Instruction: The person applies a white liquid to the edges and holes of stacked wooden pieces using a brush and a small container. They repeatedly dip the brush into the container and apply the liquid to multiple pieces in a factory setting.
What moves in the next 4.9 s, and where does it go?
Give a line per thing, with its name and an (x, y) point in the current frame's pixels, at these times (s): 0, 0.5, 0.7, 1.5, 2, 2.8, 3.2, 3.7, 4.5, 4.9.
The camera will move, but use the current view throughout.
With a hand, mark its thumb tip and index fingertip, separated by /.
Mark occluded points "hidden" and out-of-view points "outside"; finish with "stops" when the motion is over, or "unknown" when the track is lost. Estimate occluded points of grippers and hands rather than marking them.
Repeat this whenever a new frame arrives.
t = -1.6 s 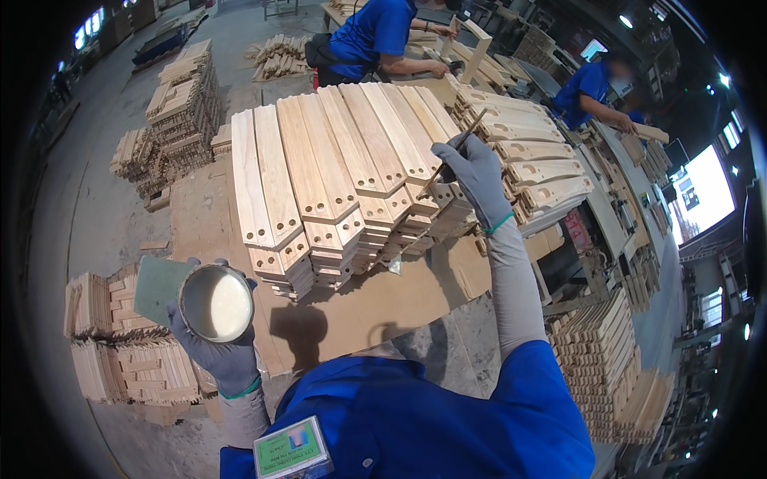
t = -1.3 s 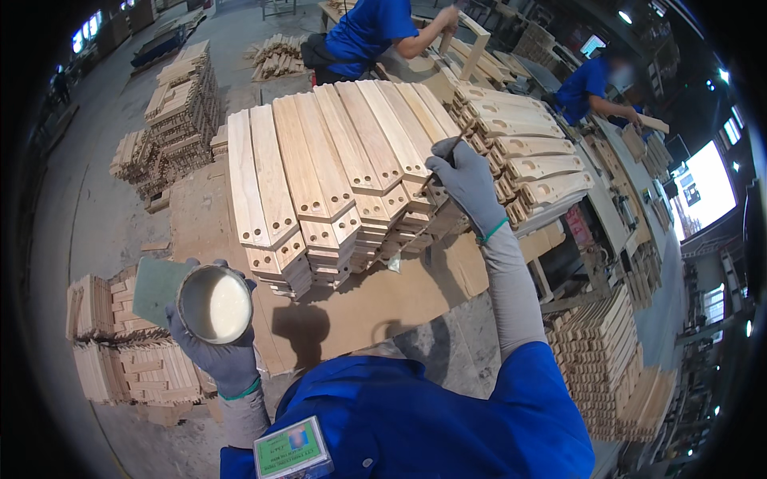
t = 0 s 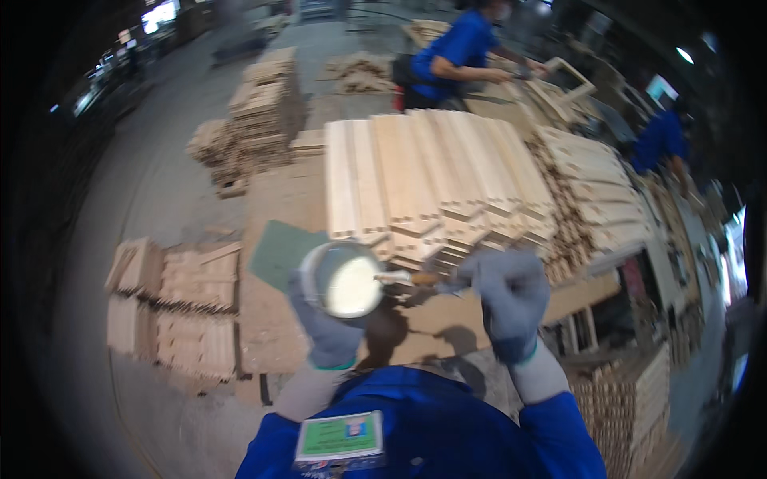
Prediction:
small round glue container: (344, 280) (312, 285) (310, 285) (305, 285) (303, 286) (303, 285) (304, 286) (391, 272) (502, 248) (494, 243)
thin wooden-handled brush: (441, 281) (537, 193) (534, 193) (546, 194) (553, 195) (567, 203) (575, 204) (566, 198) (583, 265) (570, 266)
flat green sheet: (286, 256) (273, 259) (272, 260) (271, 262) (269, 262) (270, 260) (271, 259) (351, 236) (463, 206) (449, 227)
left hand: (289, 276)/(323, 237) (271, 278)/(307, 246) (269, 278)/(303, 246) (265, 278)/(300, 248) (264, 277)/(299, 248) (268, 279)/(299, 246) (270, 280)/(302, 246) (354, 262)/(387, 220) (470, 228)/(478, 204) (459, 239)/(470, 210)
right hand: (483, 275)/(481, 271) (526, 187)/(529, 194) (520, 189)/(526, 195) (533, 192)/(539, 200) (540, 193)/(544, 199) (556, 199)/(557, 202) (568, 200)/(568, 202) (556, 201)/(557, 201) (579, 271)/(580, 267) (581, 269)/(580, 270)

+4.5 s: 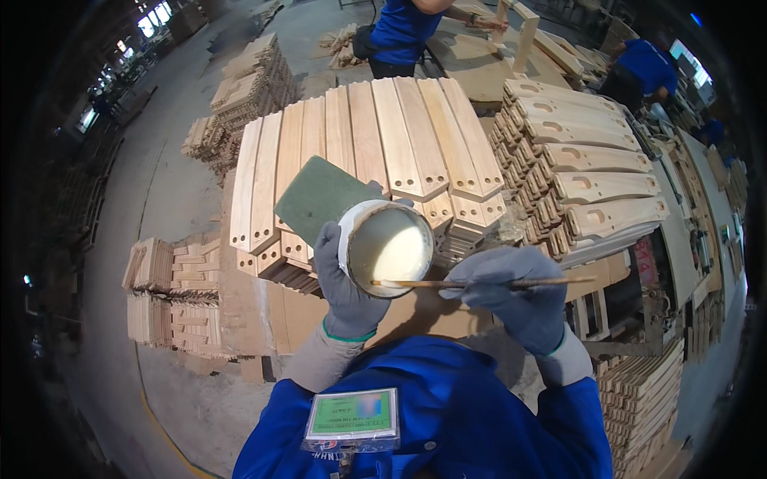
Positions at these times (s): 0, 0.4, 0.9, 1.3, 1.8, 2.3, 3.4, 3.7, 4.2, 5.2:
small round glue container: (386, 248) (370, 244) (333, 249) (328, 253) (329, 256) (329, 256) (399, 269) (362, 272) (238, 363) (168, 299)
thin wooden-handled brush: (482, 283) (454, 284) (518, 164) (522, 163) (510, 166) (531, 162) (511, 276) (522, 250) (269, 334) (193, 268)
flat green sheet: (325, 204) (302, 231) (289, 223) (288, 225) (291, 225) (291, 225) (361, 209) (322, 221) (212, 317) (152, 268)
small whitish rag: (416, 274) (416, 274) (416, 274) (416, 274) (416, 274) (416, 274) (416, 274) (416, 274) (416, 274) (393, 284)
left hand: (321, 231)/(360, 194) (309, 245)/(340, 204) (363, 257)/(319, 217) (363, 255)/(327, 218) (322, 253)/(332, 217) (351, 254)/(326, 214) (387, 285)/(376, 233) (323, 266)/(345, 232) (202, 348)/(249, 310) (149, 296)/(176, 260)
right hand: (474, 292)/(473, 287) (475, 290)/(473, 292) (504, 165)/(510, 175) (510, 163)/(516, 168) (501, 169)/(506, 173) (520, 160)/(523, 167) (486, 287)/(501, 284) (514, 279)/(513, 273) (404, 302)/(399, 295) (416, 282)/(401, 269)

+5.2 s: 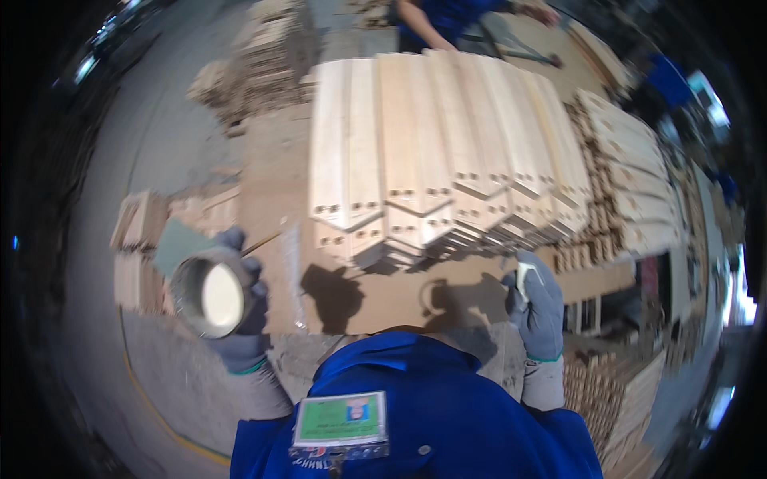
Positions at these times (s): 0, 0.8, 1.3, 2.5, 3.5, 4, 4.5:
small round glue container: (211, 293) (185, 300) (189, 284) (193, 278) stops
thin wooden-handled brush: (249, 248) (209, 262) (214, 249) (222, 244) (223, 245) (228, 242) (229, 241)
flat green sheet: (183, 249) (155, 270) (161, 253) (168, 245) (170, 245) (175, 243) (175, 240)
small whitish rag: (524, 279) (384, 249) (362, 251) (385, 248) (435, 242) (479, 238) (457, 237)
left hand: (182, 293)/(219, 236) (156, 296)/(183, 251) (162, 276)/(192, 236) (181, 269)/(194, 235) (169, 272)/(196, 233) (172, 268)/(202, 230) (171, 267)/(201, 227)
right hand: (531, 276)/(516, 262) (393, 256)/(394, 232) (367, 261)/(374, 238) (392, 254)/(400, 233) (432, 245)/(443, 232) (476, 240)/(483, 226) (455, 239)/(461, 225)

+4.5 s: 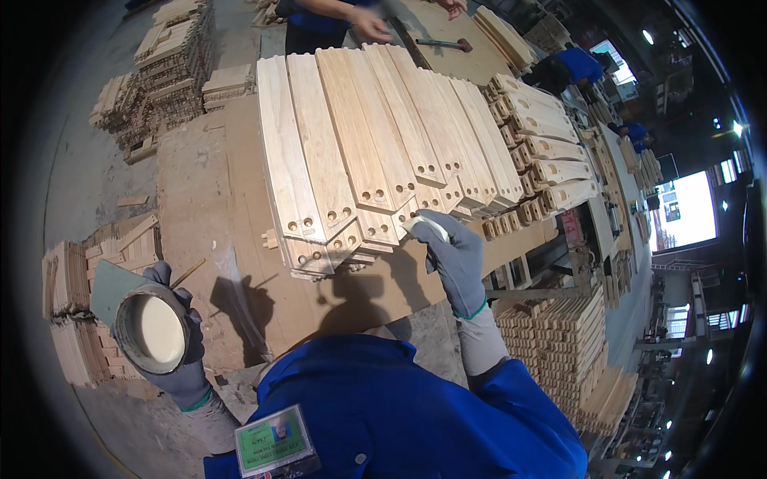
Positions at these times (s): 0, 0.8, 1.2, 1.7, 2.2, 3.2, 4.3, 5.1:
small whitish rag: (425, 228) (452, 210) (488, 204) (471, 206) (489, 200) (493, 197) (513, 200) (531, 201)
left hand: (125, 330)/(143, 270) (127, 326)/(146, 270) (131, 327)/(145, 271) (130, 325)/(149, 268) (130, 324)/(147, 266) (129, 321)/(150, 267) (131, 313)/(158, 259) (134, 312)/(155, 260)
right hand: (421, 230)/(421, 215) (446, 210)/(446, 199) (484, 206)/(481, 195) (463, 205)/(463, 196) (483, 198)/(482, 191) (486, 197)/(484, 189) (505, 198)/(504, 191) (524, 197)/(523, 191)

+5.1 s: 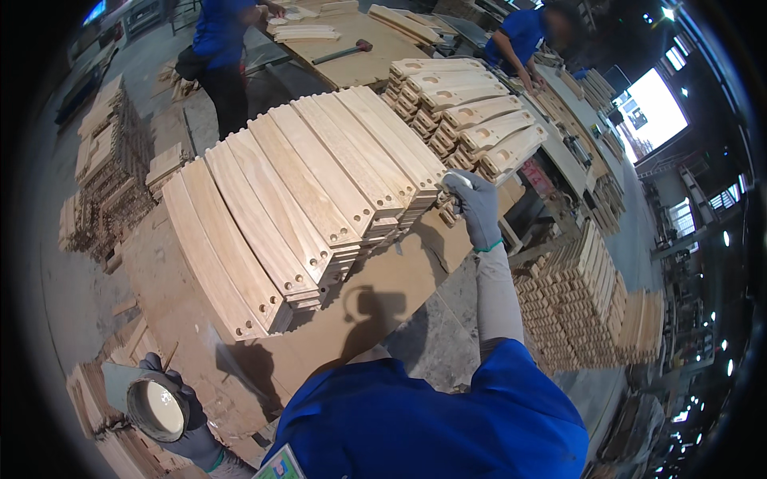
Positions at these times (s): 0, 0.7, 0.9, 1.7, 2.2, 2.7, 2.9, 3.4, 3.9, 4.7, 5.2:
small round glue container: (157, 407) (158, 407) (158, 406) (158, 406) (156, 404) (154, 410) (163, 426) (449, 305) (561, 220) (510, 109) (518, 89)
thin wooden-handled brush: (167, 362) (167, 361) (168, 361) (168, 359) (168, 357) (164, 361) (174, 374) (475, 276) (567, 204) (557, 97) (552, 79)
flat green sheet: (126, 387) (127, 386) (127, 385) (126, 384) (126, 381) (121, 389) (129, 402) (431, 259) (555, 185) (500, 89) (508, 70)
small whitish rag: (457, 181) (454, 184) (454, 182) (462, 172) (460, 180) (405, 273) (373, 282) (372, 276) (371, 269) (371, 269) hidden
left hand: (142, 408)/(143, 362) (142, 408)/(141, 362) (143, 408)/(141, 362) (142, 406)/(141, 360) (144, 402)/(142, 358) (142, 412)/(136, 366) (154, 428)/(140, 378) (472, 308)/(438, 271) (557, 205)/(560, 199) (513, 117)/(507, 96) (519, 83)/(506, 77)
right hand: (450, 179)/(448, 172) (446, 183)/(444, 177) (446, 181)/(445, 175) (453, 169)/(452, 165) (452, 177)/(452, 173) (407, 267)/(409, 260) (382, 281)/(377, 274) (488, 302)/(475, 264) (573, 205)/(564, 198) (562, 95)/(562, 93) (550, 86)/(547, 82)

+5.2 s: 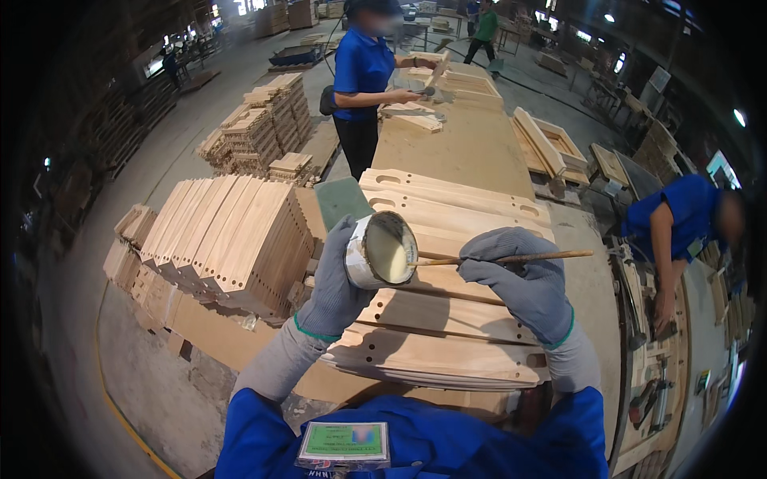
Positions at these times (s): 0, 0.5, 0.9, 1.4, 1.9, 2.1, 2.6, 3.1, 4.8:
small round glue container: (382, 250) (375, 214) (381, 191) (366, 184) (365, 185) (365, 185) (365, 182) (373, 186) (363, 197)
thin wooden-handled brush: (497, 259) (447, 183) (433, 174) (433, 151) (426, 146) (423, 151) (435, 138) (444, 164) (425, 175)
flat green sheet: (343, 206) (345, 185) (355, 169) (335, 169) (335, 170) (335, 170) (337, 161) (347, 151) (336, 174)
left hand: (352, 236)/(375, 221) (377, 214)/(374, 191) (385, 197)/(372, 174) (376, 194)/(351, 170) (377, 199)/(346, 171) (376, 200)/(347, 172) (350, 176)/(357, 167) (373, 193)/(361, 166) (339, 190)/(353, 181)
right hand: (467, 273)/(469, 261) (459, 175)/(450, 180) (444, 159)/(436, 166) (422, 149)/(424, 154) (416, 147)/(419, 153) (413, 154)/(417, 160) (426, 140)/(426, 144) (428, 163)/(430, 165) (413, 182)/(420, 189)

